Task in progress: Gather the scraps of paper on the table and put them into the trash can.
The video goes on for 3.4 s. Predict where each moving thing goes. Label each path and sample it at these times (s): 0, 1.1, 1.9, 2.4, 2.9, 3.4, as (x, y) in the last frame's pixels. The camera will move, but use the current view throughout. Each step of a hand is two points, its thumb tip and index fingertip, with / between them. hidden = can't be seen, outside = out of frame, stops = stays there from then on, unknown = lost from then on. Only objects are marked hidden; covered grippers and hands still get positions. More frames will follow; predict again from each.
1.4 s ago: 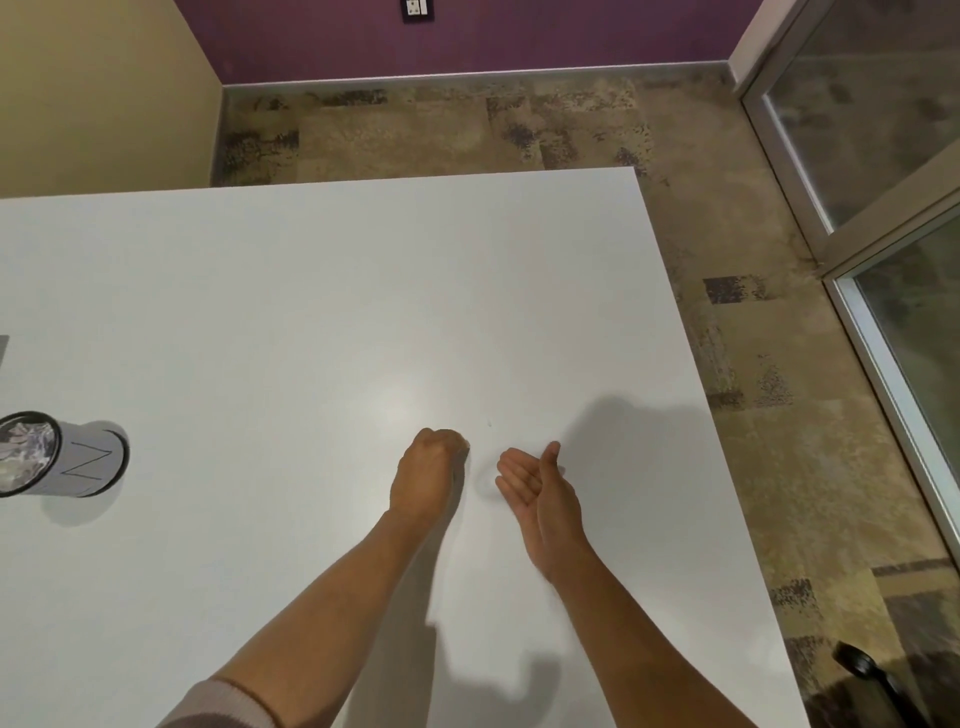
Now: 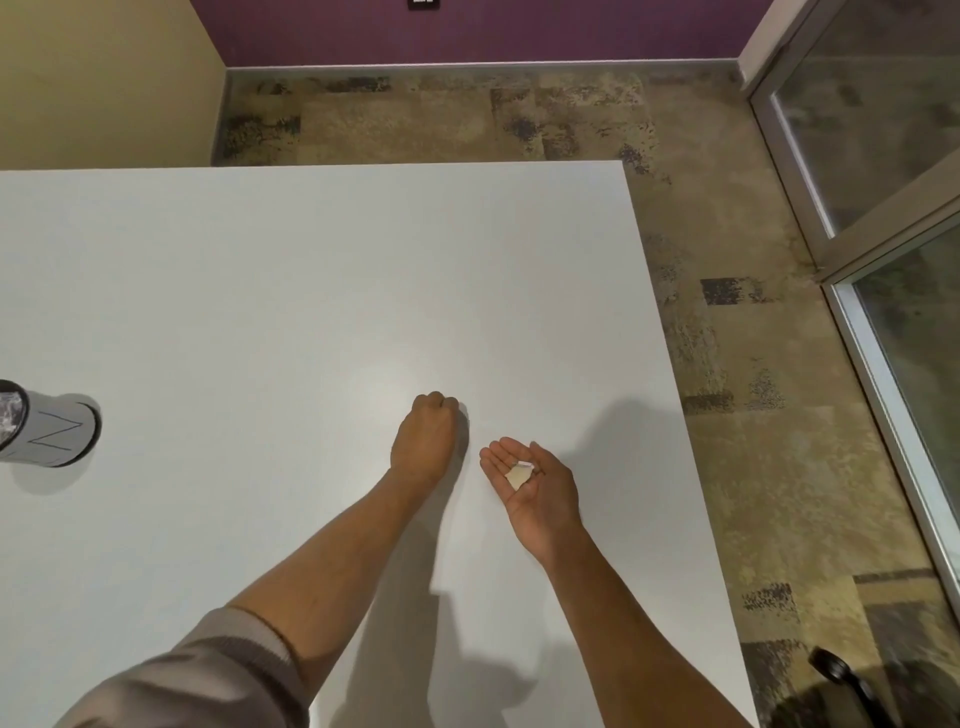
small pale paper scraps: (519, 474) (520, 493) (411, 535) (250, 577) (118, 571) (36, 464)
left hand: (433, 425)/(446, 421) (421, 440)/(425, 446) (379, 516)/(408, 510) (119, 572)/(145, 526) (52, 607)/(53, 568) (116, 581)/(101, 540)
right hand: (523, 444)/(494, 445) (525, 463)/(493, 464) (419, 498)/(384, 501) (248, 538)/(213, 547) (118, 530)/(74, 545) (38, 428)/outside

